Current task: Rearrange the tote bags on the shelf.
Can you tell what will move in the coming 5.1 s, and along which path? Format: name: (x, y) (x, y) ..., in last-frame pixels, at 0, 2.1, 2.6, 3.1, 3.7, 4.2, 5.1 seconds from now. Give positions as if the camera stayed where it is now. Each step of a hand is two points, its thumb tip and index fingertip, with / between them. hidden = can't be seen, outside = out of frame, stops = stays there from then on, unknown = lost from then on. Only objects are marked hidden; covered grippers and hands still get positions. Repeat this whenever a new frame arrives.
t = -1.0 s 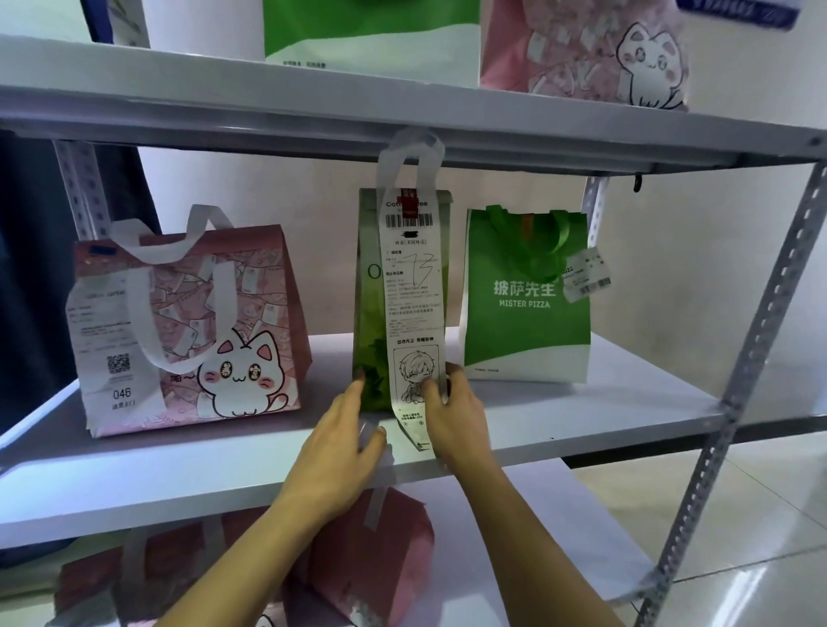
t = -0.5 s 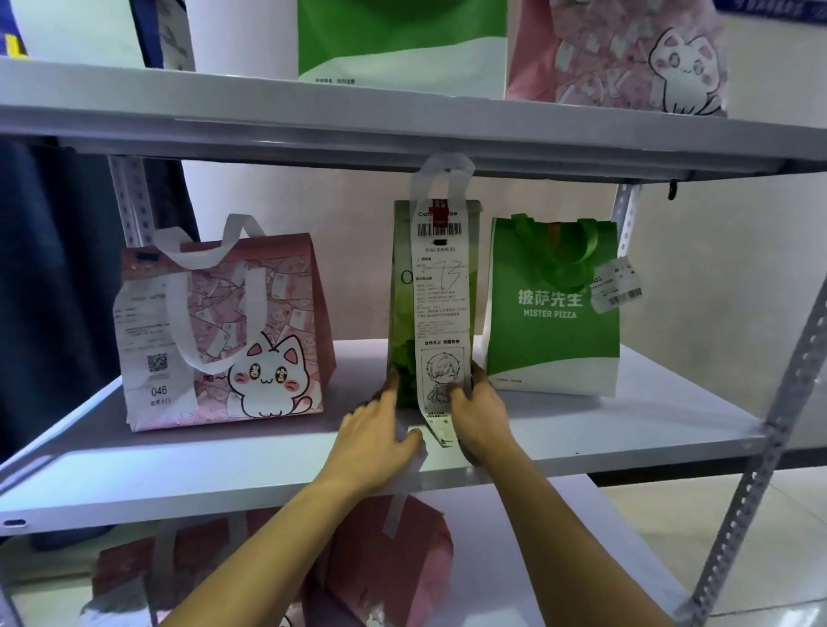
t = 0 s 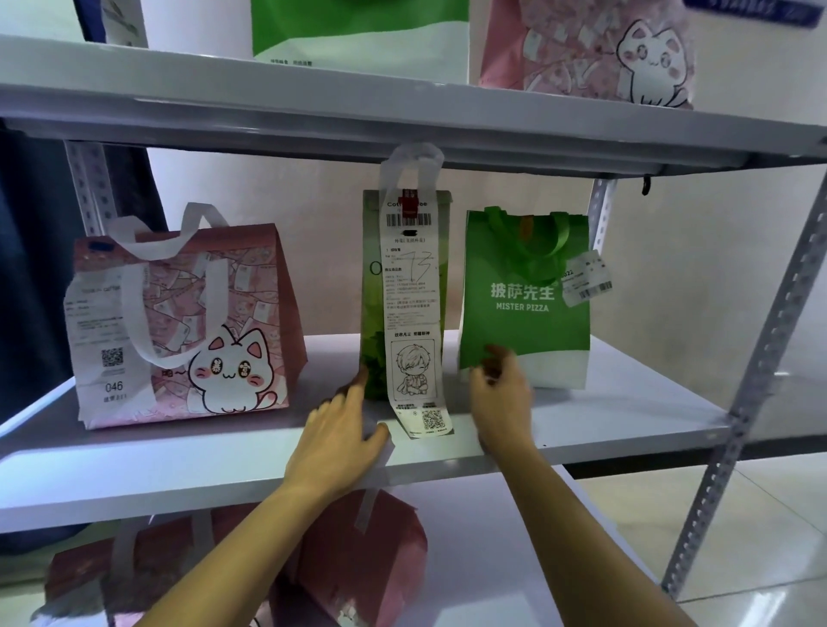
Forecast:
green Mister Pizza tote bag: (526, 297) outside (531, 620) (512, 520) stops
left hand: (384, 420)/(367, 362) outside outside (451, 578)/(454, 565) (468, 601)/(466, 561) outside/(383, 615) outside

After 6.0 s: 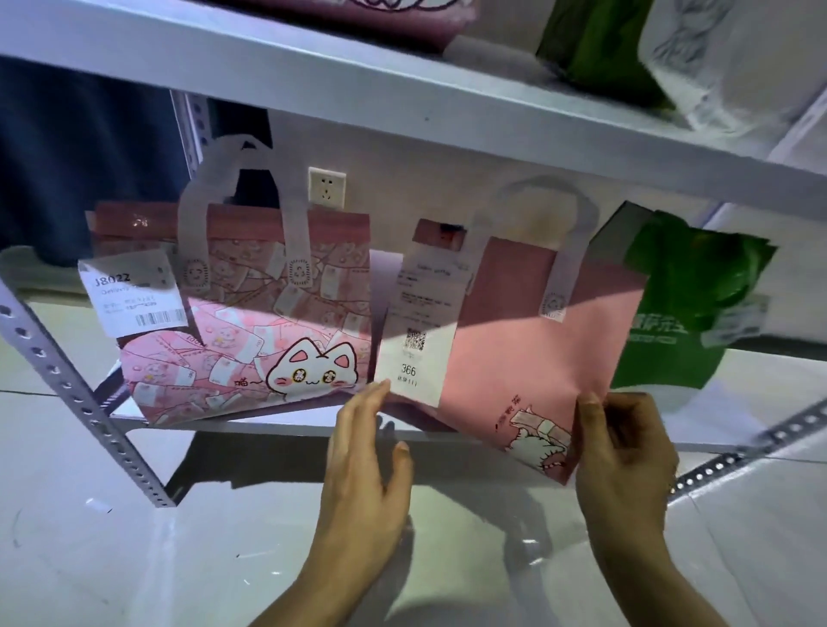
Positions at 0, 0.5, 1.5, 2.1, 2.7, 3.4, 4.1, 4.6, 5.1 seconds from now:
plain pink tote bag with receipt 366: (510, 349) (721, 455) outside (815, 85) (797, 87) (791, 86) stops
pink patterned cat tote bag with label J8022: (239, 313) (239, 313) (239, 313) (239, 313) (239, 313) (239, 313) (239, 313) (239, 313) (312, 290)
left hand: (400, 439)/(392, 379) (600, 465)/(591, 399) outside outside outside outside (437, 310)/(470, 270) (147, 392)/(108, 334) (239, 386)/(213, 334)
right hand: (597, 399)/(595, 414) outside outside outside outside outside (531, 316)/(527, 285) (357, 360)/(369, 316) (384, 352)/(409, 319)

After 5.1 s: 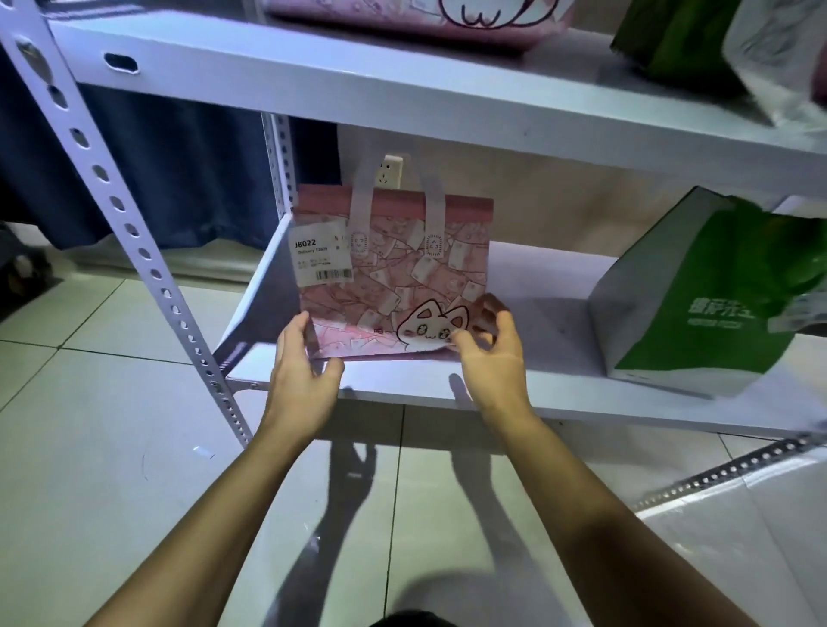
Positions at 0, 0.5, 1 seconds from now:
pink patterned cat tote bag with label J8022: (392, 274) (434, 259) (430, 258)
left hand: (333, 356)/(310, 311) (372, 331)/(358, 312) (423, 354)/(412, 329)
right hand: (456, 330)/(477, 301) (526, 325)/(534, 308) (641, 385)/(663, 376)

